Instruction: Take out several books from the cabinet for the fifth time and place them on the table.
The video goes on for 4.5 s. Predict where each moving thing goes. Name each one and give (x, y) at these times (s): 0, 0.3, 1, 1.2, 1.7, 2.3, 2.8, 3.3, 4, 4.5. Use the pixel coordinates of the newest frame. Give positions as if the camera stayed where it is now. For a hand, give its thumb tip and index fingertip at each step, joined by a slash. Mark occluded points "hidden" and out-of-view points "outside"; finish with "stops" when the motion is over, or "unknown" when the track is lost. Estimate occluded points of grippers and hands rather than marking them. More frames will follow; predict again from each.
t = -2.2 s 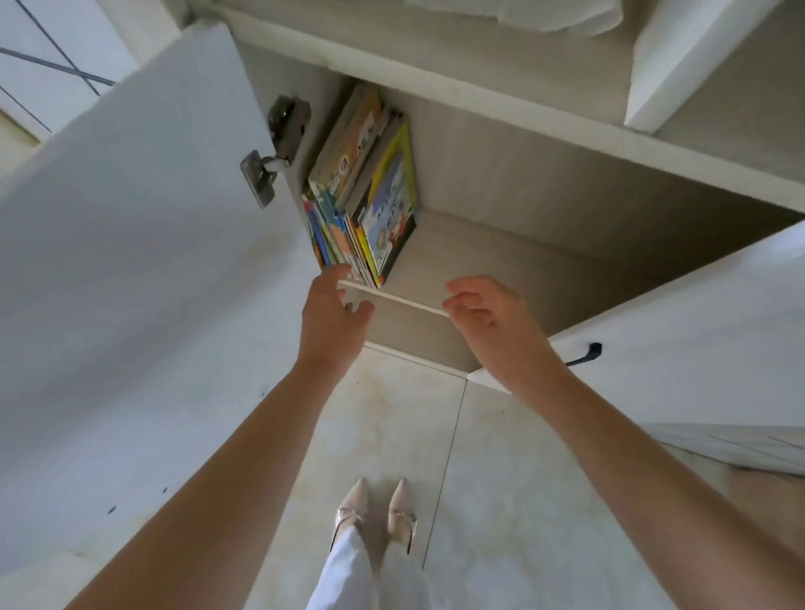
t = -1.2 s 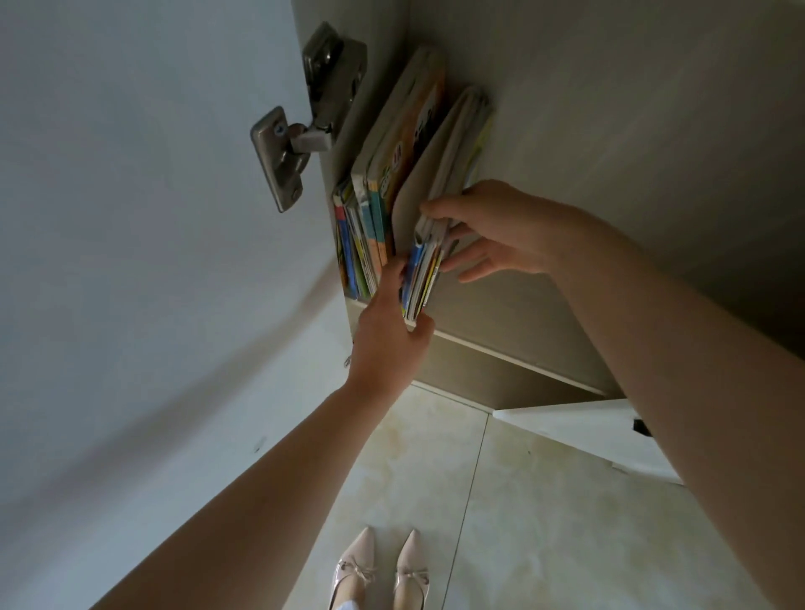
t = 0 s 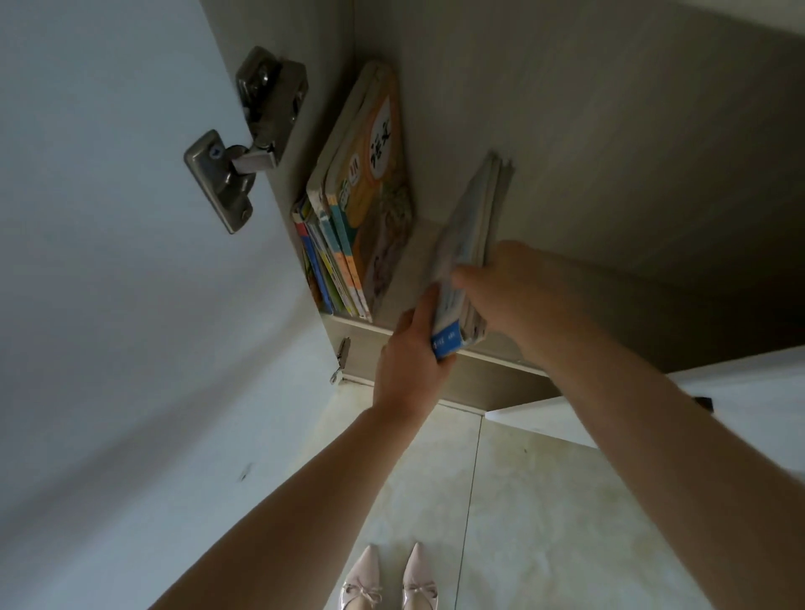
stack of picture books with snowy blue and yellow cover: (468, 245) (487, 282) (477, 292) (466, 291) (458, 353) outside hidden hidden hidden hidden
left hand: (458, 343)/(434, 282) (439, 356)/(438, 318) (422, 350)/(408, 318) (412, 344)/(392, 310) (398, 388)/(384, 360) outside unknown
right hand: (451, 265)/(470, 280) (462, 290)/(457, 315) (518, 308)/(506, 265) (499, 293)/(510, 252) (513, 333)/(531, 304) outside unknown

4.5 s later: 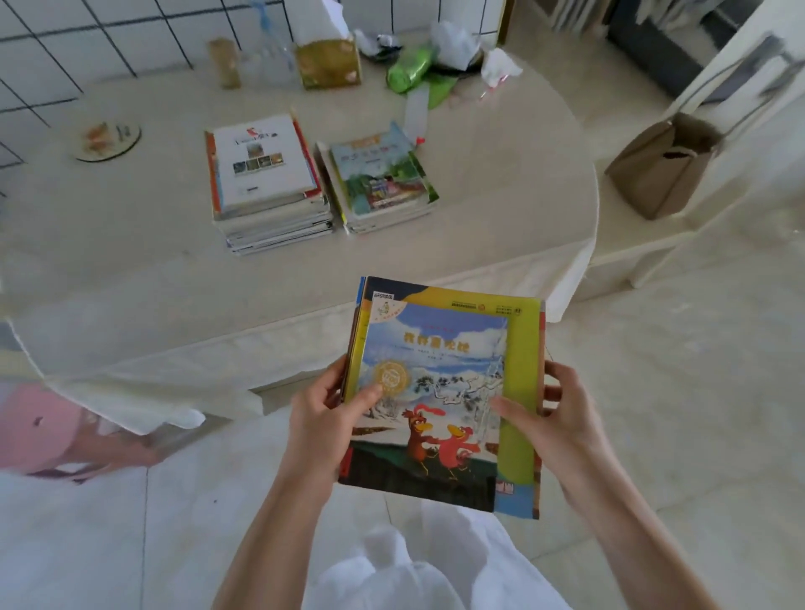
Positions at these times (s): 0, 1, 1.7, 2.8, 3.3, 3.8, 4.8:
stack of picture books with snowy blue and yellow cover: (443, 396) (380, 200) (359, 221) (400, 150) (384, 158) (382, 159) (376, 146)
left hand: (381, 384)/(373, 358) (331, 244)/(320, 219) (324, 255)/(302, 224) (371, 143)/(350, 143) (351, 152)/(324, 153) (352, 161)/(324, 154) (376, 165)/(340, 145)
right hand: (494, 392)/(529, 359) (418, 208)/(421, 180) (395, 223)/(395, 176) (430, 141)/(434, 133) (405, 153)/(417, 141) (400, 155)/(415, 137) (421, 167)/(429, 145)

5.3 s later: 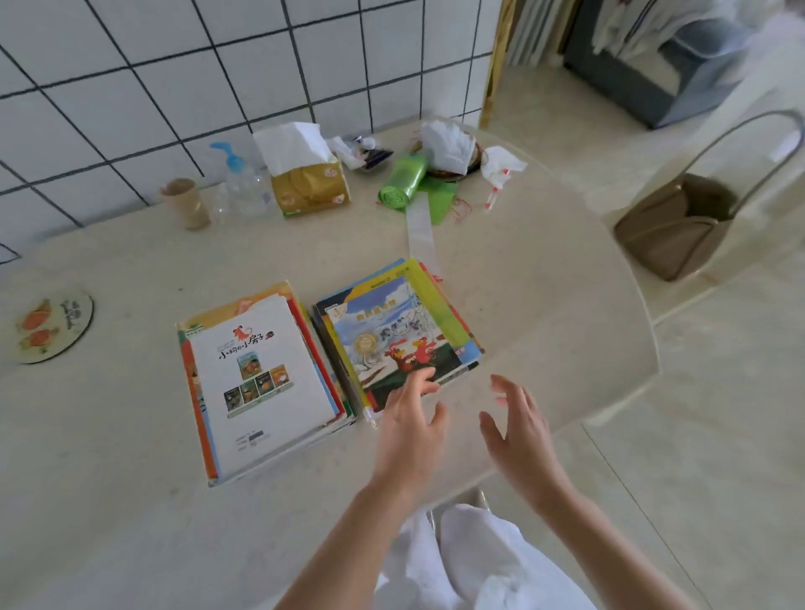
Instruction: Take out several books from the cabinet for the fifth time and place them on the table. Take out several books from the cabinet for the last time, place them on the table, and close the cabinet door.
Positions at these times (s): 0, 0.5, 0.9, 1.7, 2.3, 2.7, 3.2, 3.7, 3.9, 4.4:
left hand: (443, 401)/(438, 369) (610, 565)/(618, 551) outside unknown
right hand: (486, 418)/(490, 381) outside/(683, 591) outside unknown

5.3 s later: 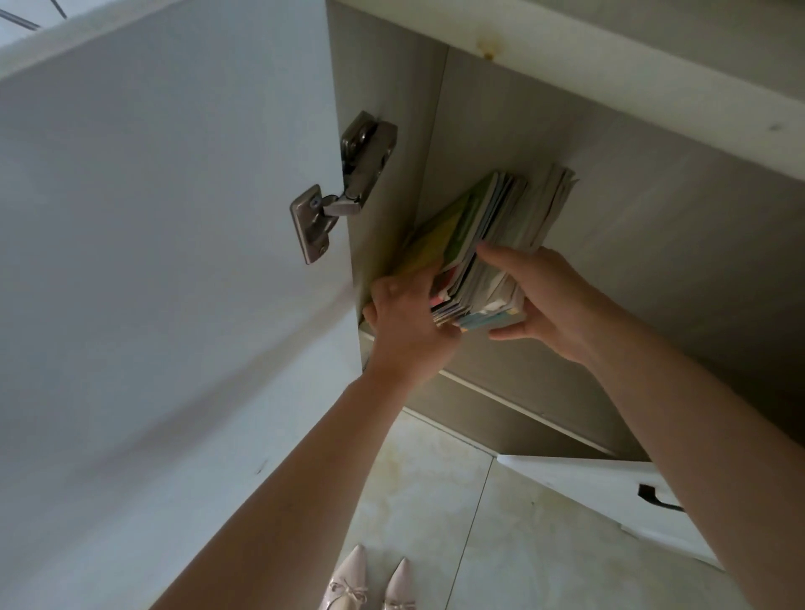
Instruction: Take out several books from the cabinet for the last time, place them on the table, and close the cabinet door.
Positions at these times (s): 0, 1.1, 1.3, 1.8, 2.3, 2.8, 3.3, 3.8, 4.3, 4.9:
stack of books with orange Chinese textbook cover: (481, 249) (483, 311) (460, 327) (457, 348) (423, 342) (437, 498) outside hidden hidden hidden
left hand: (453, 320)/(440, 254) (430, 384)/(414, 346) (412, 396)/(393, 345) (401, 395)/(408, 366) (384, 398)/(371, 362) (374, 601)/(379, 532) outside unknown
right hand: (467, 251)/(484, 263) (461, 337)/(483, 346) (514, 328)/(493, 325) (496, 327)/(496, 281) (469, 371)/(454, 327) (507, 468)/(488, 431) outside unknown

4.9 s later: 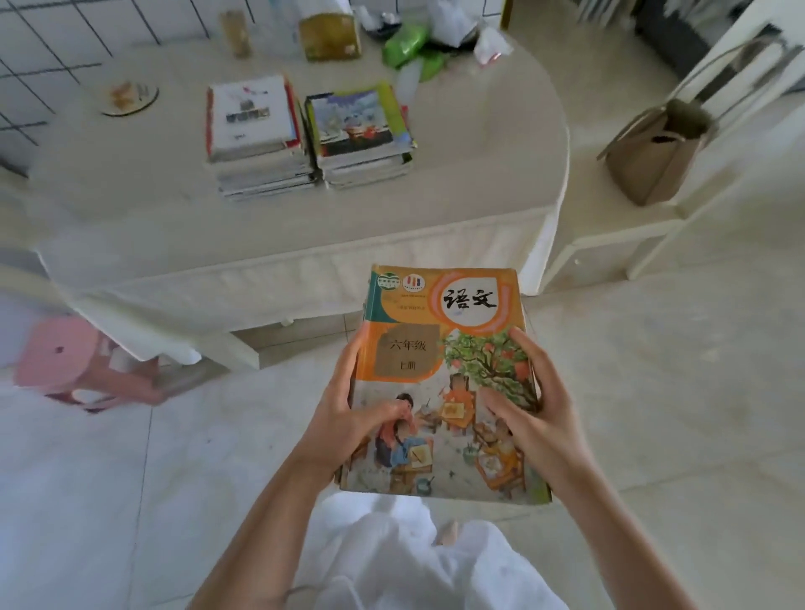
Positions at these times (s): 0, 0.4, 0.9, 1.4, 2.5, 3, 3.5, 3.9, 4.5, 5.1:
stack of books with orange Chinese textbook cover: (443, 384) (359, 248) (383, 158) (365, 128) (367, 142) (360, 86) (350, 91) (349, 91) (347, 79) (342, 84)
left hand: (403, 404)/(373, 325) (328, 268)/(265, 195) (354, 159)/(330, 152) (346, 157)/(337, 124) (346, 164)/(333, 159) (337, 100)/(323, 97) (325, 86)/(319, 87) (325, 92)/(316, 91) (325, 91)/(306, 77) (326, 90)/(316, 76)
right hand: (479, 391)/(509, 328) (399, 242)/(437, 209) (409, 149)/(415, 138) (405, 155)/(398, 124) (387, 135)/(393, 143) (388, 71)/(388, 77) (368, 76)/(373, 90) (368, 79)/(370, 83) (367, 71)/(375, 64) (382, 81)/(397, 70)

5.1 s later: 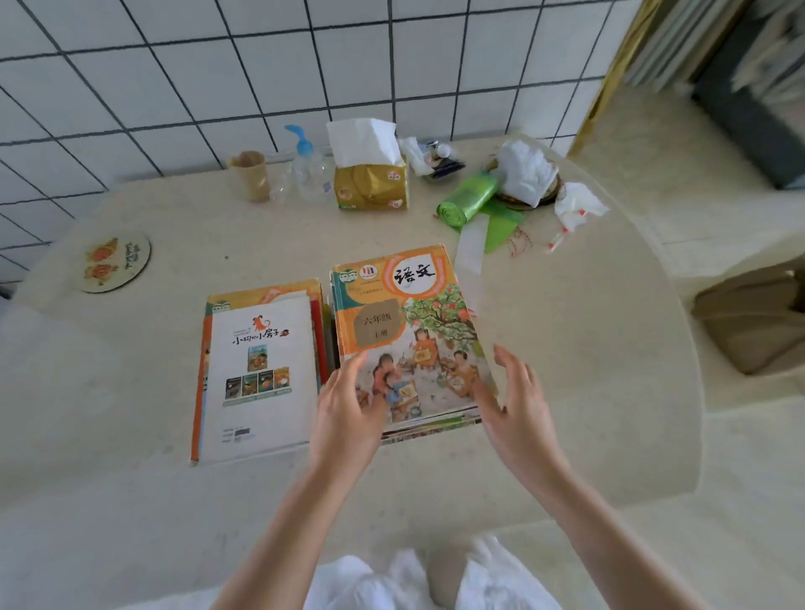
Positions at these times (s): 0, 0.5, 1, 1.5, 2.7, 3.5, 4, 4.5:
left hand: (384, 387)/(368, 349) (488, 545)/(516, 535) outside unknown
right hand: (473, 380)/(492, 347) outside/(594, 603) outside unknown

